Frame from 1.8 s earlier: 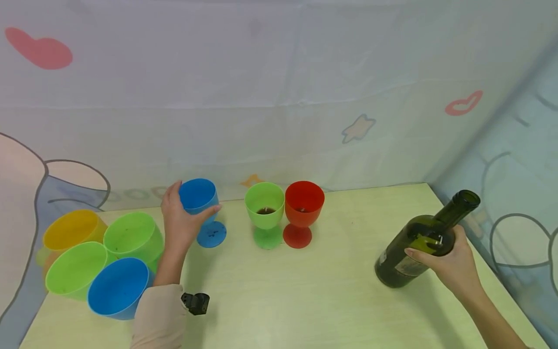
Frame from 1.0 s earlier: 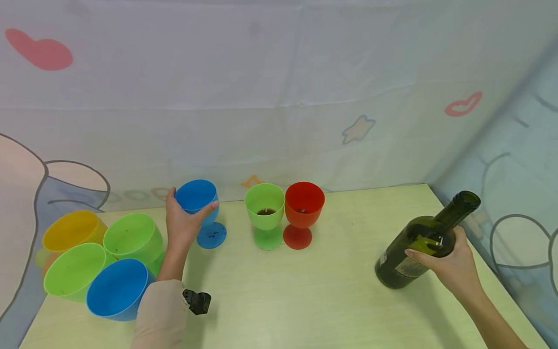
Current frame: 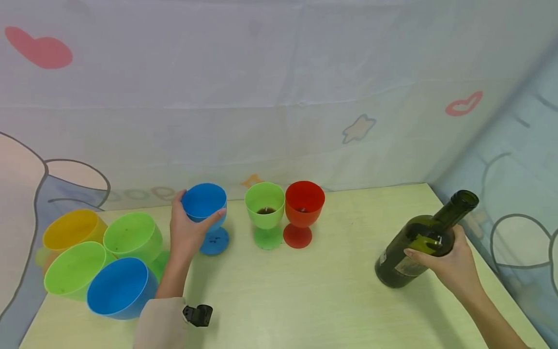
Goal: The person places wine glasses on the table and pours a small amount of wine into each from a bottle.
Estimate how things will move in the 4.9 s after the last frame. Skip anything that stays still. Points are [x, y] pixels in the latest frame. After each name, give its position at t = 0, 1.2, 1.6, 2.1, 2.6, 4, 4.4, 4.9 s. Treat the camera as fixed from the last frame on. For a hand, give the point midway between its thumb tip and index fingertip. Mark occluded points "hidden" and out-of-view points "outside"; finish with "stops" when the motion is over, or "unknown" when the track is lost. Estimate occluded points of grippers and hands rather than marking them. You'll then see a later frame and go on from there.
blue plastic goblet: [207, 213] [232, 235] [249, 242] [261, 245] [271, 247] [296, 257] stops
dark green wine bottle: [419, 243] [410, 244] [406, 245] [404, 244] [397, 244] [390, 246] [393, 240] [396, 232]
left hand: [206, 198] [232, 220] [248, 227] [260, 230] [270, 234] [295, 248] stops
right hand: [413, 233] [401, 234] [396, 236] [394, 235] [386, 234] [365, 242] [367, 236] [365, 231]

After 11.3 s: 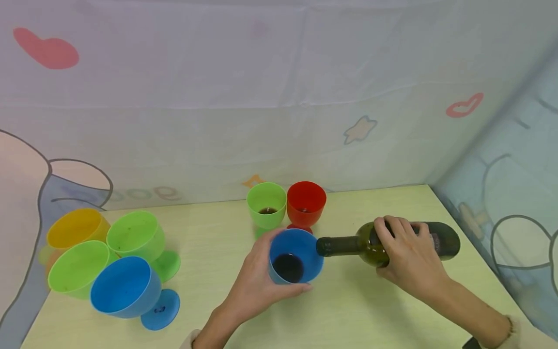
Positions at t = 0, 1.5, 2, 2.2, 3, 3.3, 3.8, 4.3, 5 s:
blue plastic goblet: [295, 257] [238, 241] [226, 233] [225, 228] [226, 216] stops
dark green wine bottle: [395, 243] [407, 242] [415, 242] [417, 243] [422, 244] stops
left hand: [295, 250] [238, 227] [226, 218] [225, 214] [224, 200] [223, 198] [224, 197] [221, 199] [213, 216]
right hand: [371, 240] [396, 229] [407, 231] [410, 230] [417, 232] stops

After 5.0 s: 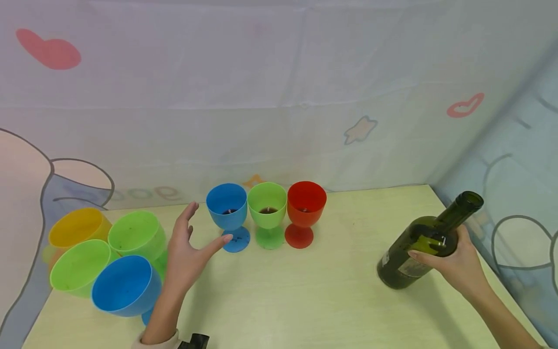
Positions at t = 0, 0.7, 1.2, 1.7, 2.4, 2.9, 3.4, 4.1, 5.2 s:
blue plastic goblet: [133, 291] [133, 291] [133, 291] [133, 290] [139, 290] [147, 287] [149, 286] [157, 281] [229, 254]
left hand: [213, 216] [176, 243] [135, 269] [128, 276] [134, 273] [141, 273] [142, 273] [152, 266] [229, 239]
right hand: [417, 233] [417, 234] [417, 234] [417, 234] [417, 234] [417, 234] [417, 235] [417, 234] [403, 234]

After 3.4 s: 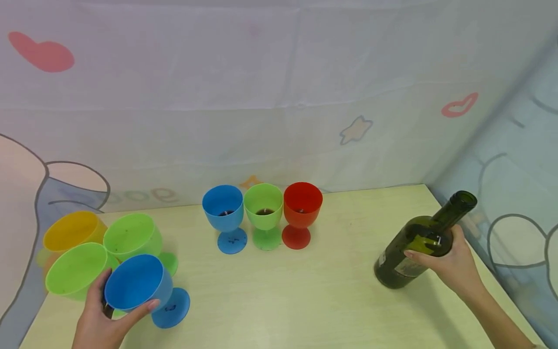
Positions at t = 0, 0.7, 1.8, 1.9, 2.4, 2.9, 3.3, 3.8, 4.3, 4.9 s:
blue plastic goblet: [145, 289] [153, 284] [224, 256] [231, 255] [258, 254] [272, 258] [277, 260] [281, 262] stops
dark green wine bottle: [418, 244] [419, 244] [408, 244] [405, 244] [389, 244] [366, 244] [358, 252] [367, 252] [378, 248] [388, 243]
left hand: [138, 276] [147, 268] [225, 241] [231, 240] [258, 241] [271, 247] [275, 249] [280, 253] stops
right hand: [413, 234] [413, 234] [399, 233] [396, 234] [378, 236] [359, 243] [353, 249] [350, 250] [354, 246] [358, 243]

